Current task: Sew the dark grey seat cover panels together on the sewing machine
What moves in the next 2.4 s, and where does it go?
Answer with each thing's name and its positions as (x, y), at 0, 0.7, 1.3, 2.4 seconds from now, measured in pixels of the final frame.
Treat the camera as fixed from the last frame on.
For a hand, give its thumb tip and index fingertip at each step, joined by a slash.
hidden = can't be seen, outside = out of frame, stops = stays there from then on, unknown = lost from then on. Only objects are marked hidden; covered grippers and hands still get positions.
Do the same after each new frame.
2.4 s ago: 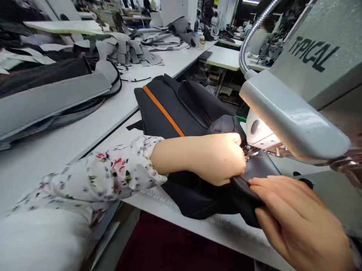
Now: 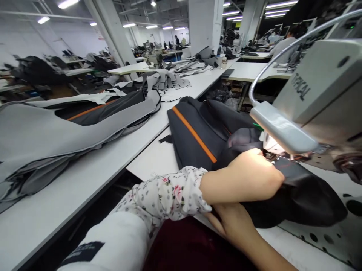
dark grey seat cover with orange stripe: (232, 147) (209, 187) (212, 190) (205, 180)
right hand: (211, 214)/(210, 205) (281, 190)/(266, 183) (287, 191)/(267, 174) (297, 183)/(272, 168)

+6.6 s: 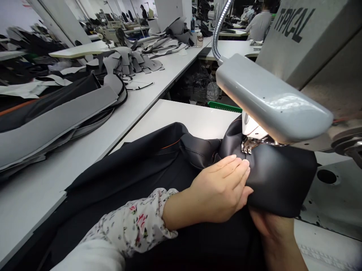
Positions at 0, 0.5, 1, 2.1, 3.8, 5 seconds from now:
dark grey seat cover with orange stripe: (187, 184) (183, 184) (181, 182) (188, 178) (248, 183) (239, 187)
left hand: (252, 192)/(251, 170) (247, 188)/(250, 170) (248, 177)/(256, 170) (251, 187)/(254, 175) unknown
right hand: (271, 178)/(266, 164) (268, 168)/(265, 155) (258, 199)/(261, 178) (272, 163)/(254, 149) (234, 183)/(236, 189) (258, 166)/(245, 157)

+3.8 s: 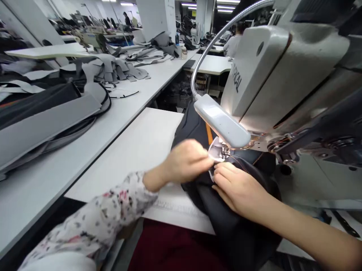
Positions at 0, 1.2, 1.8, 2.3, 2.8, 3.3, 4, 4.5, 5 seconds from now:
dark grey seat cover with orange stripe: (226, 181) (219, 184) (226, 184) (229, 184) (228, 183) (228, 184) (230, 184) (224, 177) (229, 177)
right hand: (216, 182)/(218, 186) (232, 166)/(224, 160) (239, 170)/(231, 163) (243, 163)/(234, 158) (243, 164)/(233, 159) (245, 159)/(234, 156) (244, 157)/(232, 153) (306, 215)/(302, 203) unknown

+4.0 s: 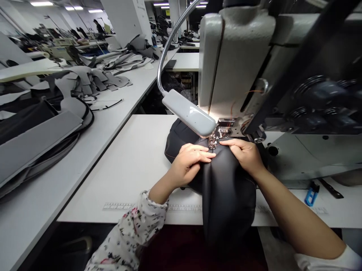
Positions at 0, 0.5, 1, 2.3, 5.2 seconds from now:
dark grey seat cover with orange stripe: (221, 173) (214, 168) (219, 167) (222, 170) (220, 183)
blue thread snips: (311, 195) hidden hidden (252, 172) (312, 191)
left hand: (203, 162)/(211, 164) (239, 166)/(231, 155) (238, 175)/(238, 154) (229, 175)/(236, 157) unknown
right hand: (231, 146)/(219, 144) (295, 188)/(290, 178) unknown

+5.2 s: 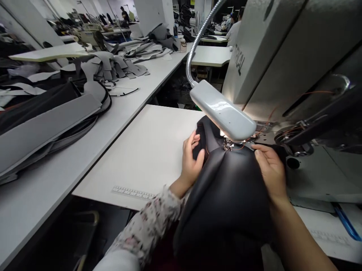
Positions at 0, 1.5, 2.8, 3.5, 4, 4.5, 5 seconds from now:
dark grey seat cover with orange stripe: (229, 188) (239, 184) (233, 172) (224, 176) (231, 176) (232, 169) (230, 172)
right hand: (259, 152)/(256, 145) (252, 168)/(241, 164) (260, 204)/(234, 194) (259, 189)/(230, 177) (254, 186)/(232, 179) (256, 170)/(236, 164) (249, 158)/(236, 152)

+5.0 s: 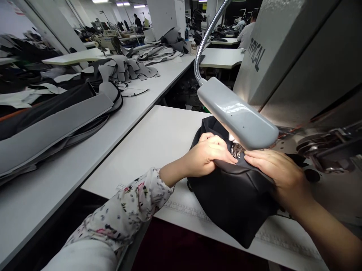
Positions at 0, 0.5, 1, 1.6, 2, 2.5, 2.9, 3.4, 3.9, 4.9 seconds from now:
dark grey seat cover with orange stripe: (238, 181) (239, 174) (243, 182) (245, 184) (242, 183) (244, 181) (240, 176) (243, 173) (240, 171) (236, 166)
left hand: (221, 158)/(235, 169) (240, 202)/(267, 209) (215, 203)/(228, 203) (225, 206)/(237, 191) (221, 206)/(239, 189) (221, 189)/(237, 184) (220, 171)/(236, 173) (220, 165)/(232, 173) (224, 174)/(240, 174) (222, 169)/(232, 171)
right hand: (260, 167)/(245, 159) (265, 205)/(249, 203) (286, 233)/(263, 218) (266, 199)/(249, 194) (266, 193)/(246, 195) (265, 182)/(245, 178) (260, 170)/(246, 170) (258, 207)/(251, 194) (237, 217)/(236, 192) (231, 197)/(228, 170)

